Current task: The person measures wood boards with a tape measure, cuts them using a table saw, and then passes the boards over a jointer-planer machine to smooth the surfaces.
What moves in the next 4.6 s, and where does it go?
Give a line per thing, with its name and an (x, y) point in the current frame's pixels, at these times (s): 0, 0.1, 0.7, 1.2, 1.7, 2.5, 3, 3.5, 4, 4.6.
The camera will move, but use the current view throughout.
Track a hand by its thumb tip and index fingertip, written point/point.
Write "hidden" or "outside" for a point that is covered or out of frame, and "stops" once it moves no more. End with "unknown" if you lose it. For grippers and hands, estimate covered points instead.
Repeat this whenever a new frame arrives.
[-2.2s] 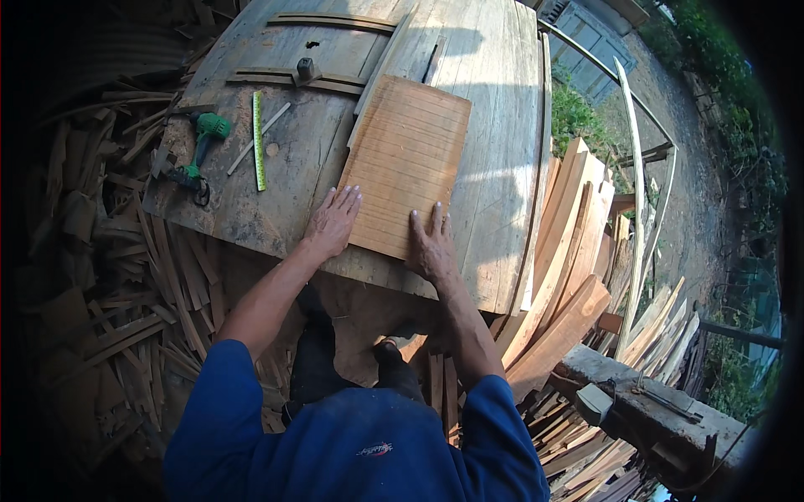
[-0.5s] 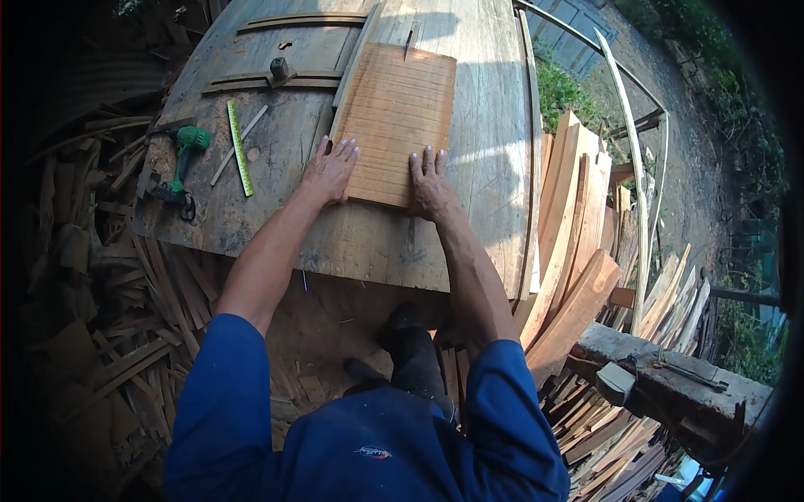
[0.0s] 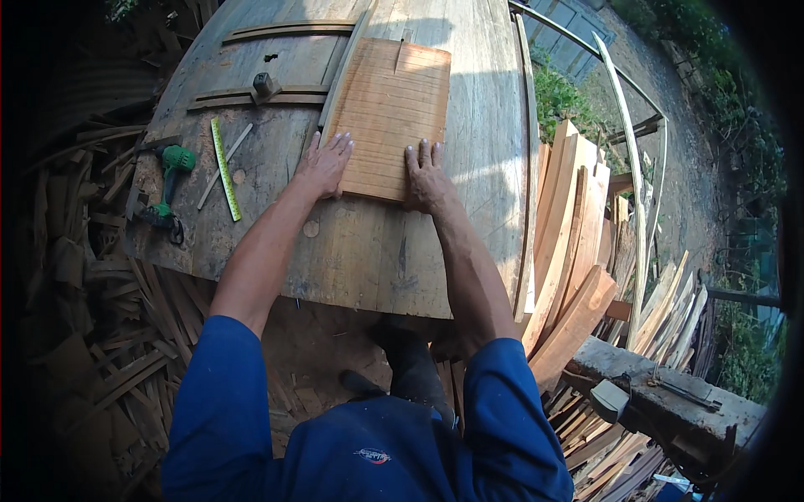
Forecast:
reddish wooden board: (388, 118) (387, 115) (390, 94) (396, 75) (400, 60) (402, 44) (428, 41) (437, 59) (442, 62) (445, 63)
reddish wooden board: hidden hidden hidden hidden hidden hidden (386, 36) (382, 28) (392, 1) (381, 5)
left hand: (334, 194)/(350, 142) (334, 190)/(349, 139) (334, 164)/(350, 114) (340, 137)/(359, 92) (342, 121)/(361, 79) (347, 95)/(366, 59) (355, 90)/(373, 53) (356, 79)/(373, 44) (366, 36)/(383, 14) (403, 9)/outside
right hand: (409, 202)/(414, 146) (407, 197)/(414, 141) (416, 140)/(411, 119) (421, 115)/(416, 96) (421, 101)/(416, 83) (419, 94)/(419, 63) (423, 85)/(428, 55) (422, 126)/(448, 95) stops

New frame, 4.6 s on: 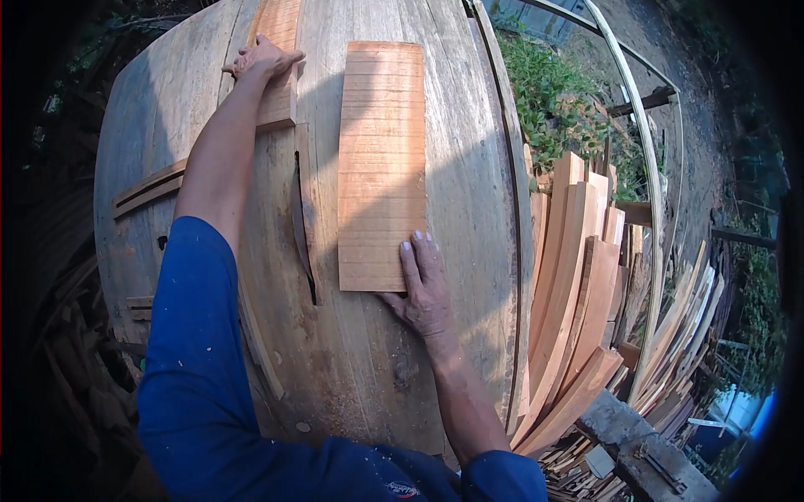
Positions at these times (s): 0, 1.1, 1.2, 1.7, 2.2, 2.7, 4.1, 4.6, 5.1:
reddish wooden board: (382, 164) (400, 222) (401, 239) (366, 397) (328, 381) (321, 365) (300, 316) (293, 293) (287, 278)
reddish wooden board: (271, 56) (210, 202) (206, 216) (196, 219) stops
left hand: (302, 54)/(256, 36) (226, 278)/(190, 261) (234, 308)/(202, 291) (392, 437)/(372, 417) (368, 393)/(362, 369) (362, 373)/(356, 348) (320, 398)/(312, 365) (314, 381)/(304, 341) (306, 365)/(296, 319)
right hand: (381, 287)/(406, 240) (404, 309)/(417, 276) (408, 329)/(418, 300) (407, 456)/(392, 450) (366, 449)/(354, 434) (363, 438)/(348, 421) (345, 396)/(328, 372) (339, 379)/(322, 350) (340, 373)/(331, 336)

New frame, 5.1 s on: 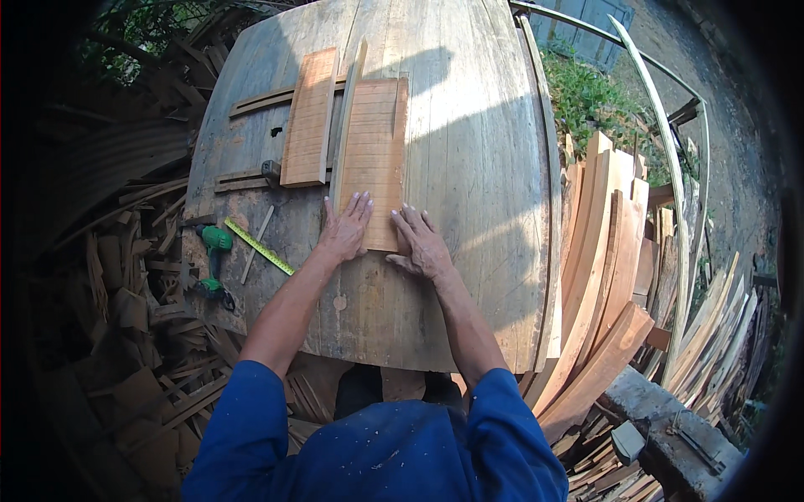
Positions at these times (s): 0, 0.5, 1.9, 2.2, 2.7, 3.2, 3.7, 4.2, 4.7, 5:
reddish wooden board: (373, 161) (378, 147) (381, 112) (383, 105) (383, 93) (381, 83) (382, 71) (384, 59) (389, 39) (392, 41)
thin wooden strip: hidden hidden hidden hidden hidden hidden (409, 75) (420, 56) (425, 49) (435, 49)
left hand: (362, 250)/(368, 202) (366, 233)/(373, 184) unknown
right hand: (391, 255)/(395, 211) (434, 227)/(441, 195) (404, 188)/(405, 154) (405, 179)/(406, 146) (407, 164)/(407, 133) (410, 152)/(409, 123) (415, 131)/(419, 105) (438, 112)/(434, 92) (447, 113)/(439, 88) (447, 112)/(451, 85)

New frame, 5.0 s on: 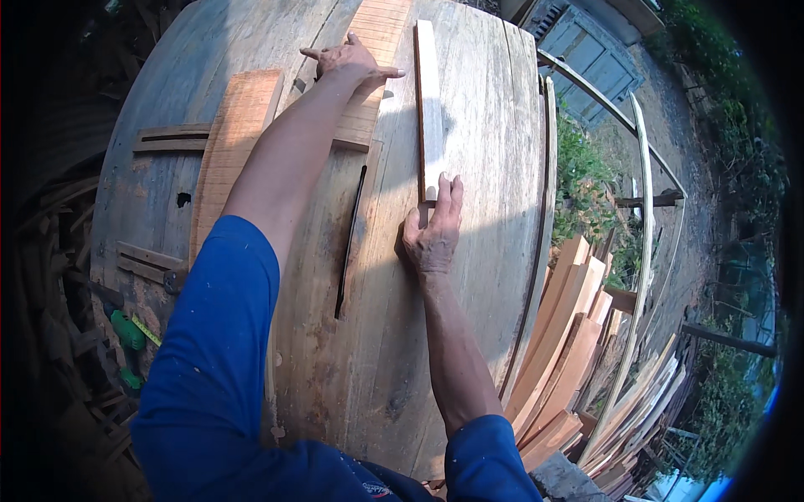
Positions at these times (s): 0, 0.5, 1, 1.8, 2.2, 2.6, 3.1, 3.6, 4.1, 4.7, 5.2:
reddish wooden board: (367, 68) (325, 58) (228, 183) (128, 293) (213, 443) (314, 461) (332, 430) (323, 432) (308, 491) outside outside
reddish wooden board: (235, 144) (235, 144) (235, 144) (168, 271) (200, 367) (287, 349) (307, 311) (293, 312) (270, 410) (330, 494) outside
thin wooden strip: (430, 110) (429, 108) (428, 110) (439, 112) (463, 255) (434, 452) outside hidden hidden hidden hidden
left hand: (396, 76)/(351, 35) (363, 21)/(347, 20) (245, 202)/(190, 164) (108, 316)/(126, 286) (225, 482)/(201, 444) (292, 476)/(287, 446) (291, 436)/(299, 434) (289, 439)/(292, 430) outside/(276, 488) outside outside
right hand: (421, 212)/(438, 178) (428, 202)/(432, 180) (428, 193)/(432, 172) (437, 185)/(440, 167) (434, 318)/(451, 306) outside/(424, 496) outside outside (497, 496)/(501, 492) (332, 483)/(328, 472) (317, 501)/(313, 494)

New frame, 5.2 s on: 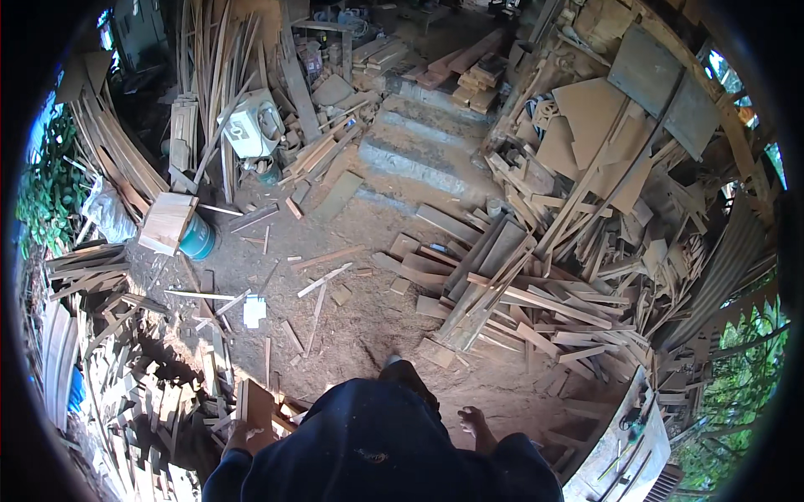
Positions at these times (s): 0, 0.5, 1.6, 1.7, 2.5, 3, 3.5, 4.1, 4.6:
reddish wooden board: (259, 412) hidden (323, 124) (345, 113) (392, 42) (413, 15) (480, 5) (557, 24) (599, 48)
reddish wooden board: (242, 402) hidden hidden hidden hidden hidden hidden hidden (605, 44)
left hand: (268, 435)/(246, 425) (291, 333)/(273, 327) (327, 124)/(319, 122) (331, 110)/(323, 109) (380, 20)/(374, 25) (411, 10)/(411, 15) (480, 2)/(481, 6) (555, 23)/(557, 26) (597, 48)/(598, 53)
right hand: (455, 413)/(458, 410) (414, 301)/(421, 300) (418, 143)/(417, 147) (420, 129)/(422, 133) (438, 71)/(438, 78) (448, 48)/(449, 55) (478, 35)/(479, 40) (552, 18)/(561, 27) (588, 39)/(603, 45)

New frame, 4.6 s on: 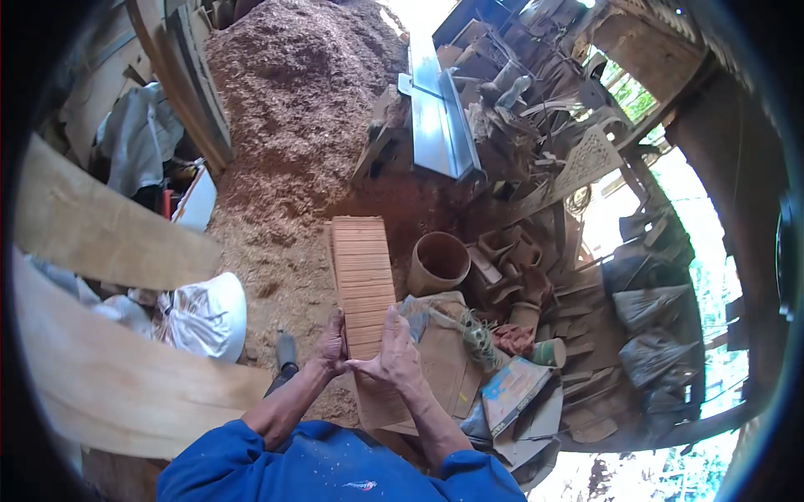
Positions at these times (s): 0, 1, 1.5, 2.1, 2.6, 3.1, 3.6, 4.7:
reddish wooden board: (368, 314) (443, 153) (440, 115) (430, 118) (422, 125) (432, 122) (442, 100) (479, 108)
reddish wooden board: (333, 270) (324, 127) (294, 102) (304, 106) stops
left hand: (335, 309)/(363, 310) (319, 123)/(312, 127) (298, 101)/(289, 99) (331, 132)/(328, 136) (415, 121)/(416, 128) (423, 124)/(430, 135) (426, 100)/(441, 102) (455, 109)/(466, 120)
right hand: (345, 365)/(393, 307) (442, 159)/(446, 154) (458, 113)/(432, 120) (425, 129)/(447, 119) (449, 127)/(444, 138) (447, 111)/(440, 119) (456, 80)/(445, 86) (488, 91)/(489, 89)

